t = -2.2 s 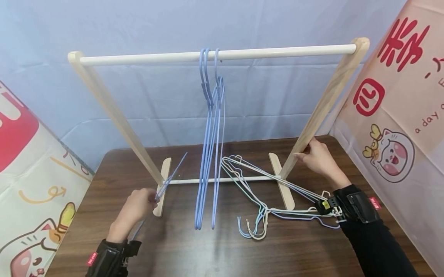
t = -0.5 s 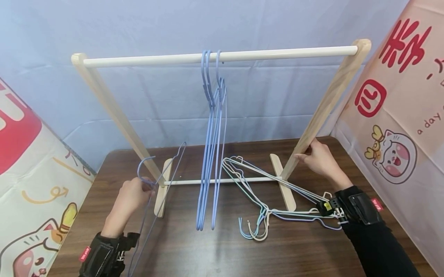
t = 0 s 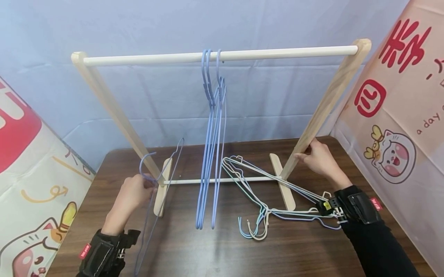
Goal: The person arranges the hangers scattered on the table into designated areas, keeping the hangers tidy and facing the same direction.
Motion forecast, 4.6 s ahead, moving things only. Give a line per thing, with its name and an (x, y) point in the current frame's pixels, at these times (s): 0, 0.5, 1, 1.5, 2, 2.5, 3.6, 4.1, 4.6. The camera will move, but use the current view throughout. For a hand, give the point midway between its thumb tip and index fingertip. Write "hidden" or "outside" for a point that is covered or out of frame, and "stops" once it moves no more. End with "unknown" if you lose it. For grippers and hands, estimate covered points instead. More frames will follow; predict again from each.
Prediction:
blue plastic hanger: (155, 192) (157, 190) (159, 186) (159, 181) (160, 176) (162, 171) (164, 158) (169, 149) (174, 139)
left hand: (161, 188) (162, 188) (162, 182) (162, 180) (166, 172) (169, 168) (170, 154) (176, 145) (179, 135)

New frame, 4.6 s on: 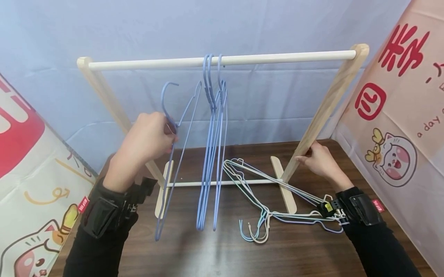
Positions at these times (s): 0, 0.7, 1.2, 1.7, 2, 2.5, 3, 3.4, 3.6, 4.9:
blue plastic hanger: (176, 142) (182, 132) (185, 124) (188, 127) (193, 129) (198, 137) (201, 140) (201, 140) (200, 141) (201, 147)
left hand: (181, 137) (188, 127) (191, 116) (196, 117) (200, 118) (208, 118) (209, 120) (210, 120) (206, 118) (188, 148)

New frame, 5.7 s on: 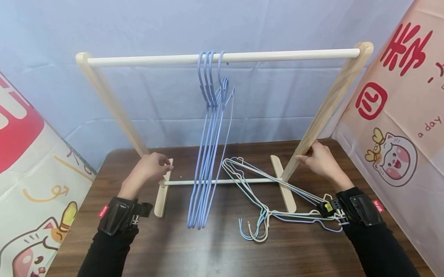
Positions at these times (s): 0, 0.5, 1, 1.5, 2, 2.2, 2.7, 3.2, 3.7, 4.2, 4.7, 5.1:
left hand: (176, 166) (164, 177) (158, 167) (159, 164) stops
right hand: (304, 153) (304, 153) (304, 153) (304, 153) (304, 153) (304, 153) (304, 153) (304, 153) (304, 153) (305, 152) (305, 162) (298, 177)

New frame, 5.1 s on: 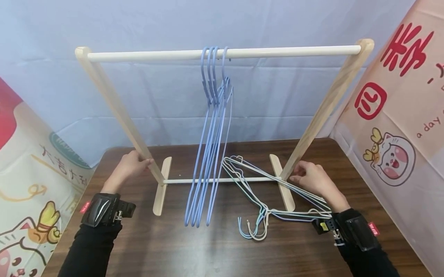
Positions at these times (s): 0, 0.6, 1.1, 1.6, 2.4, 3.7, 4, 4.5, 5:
white hanger with metal hook: (276, 193) (276, 193) (276, 193) (276, 193) (276, 193) (279, 190) (280, 188) stops
right hand: (298, 177) (282, 200) (278, 211) (279, 212) (279, 212) (284, 203) (285, 198) (294, 189) (295, 185)

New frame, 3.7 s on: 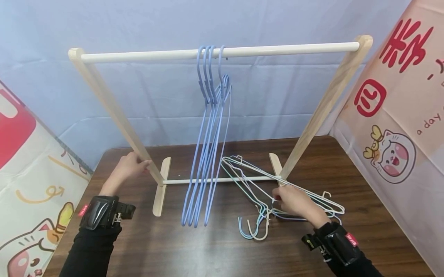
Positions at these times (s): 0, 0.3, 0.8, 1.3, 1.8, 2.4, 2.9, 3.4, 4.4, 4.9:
white hanger with metal hook: (279, 189) (280, 187) (282, 184) (282, 185) (282, 185) (282, 183) (282, 180) (281, 173) (277, 160) (275, 152)
right hand: (284, 202) (285, 197) (293, 188) (295, 184) (295, 182) (292, 180) (291, 178) (291, 171) (284, 156) (282, 149)

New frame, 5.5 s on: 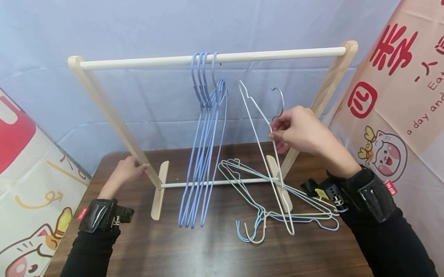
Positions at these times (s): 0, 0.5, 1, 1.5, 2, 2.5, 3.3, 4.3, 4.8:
white hanger with metal hook: (268, 142) (264, 131) (260, 122) (254, 120) (247, 122) (240, 126) (226, 135) (220, 141) (222, 143)
right hand: (274, 135) (270, 123) (265, 111) (258, 107) (249, 107) (239, 108) (228, 112) (229, 113) (237, 123)

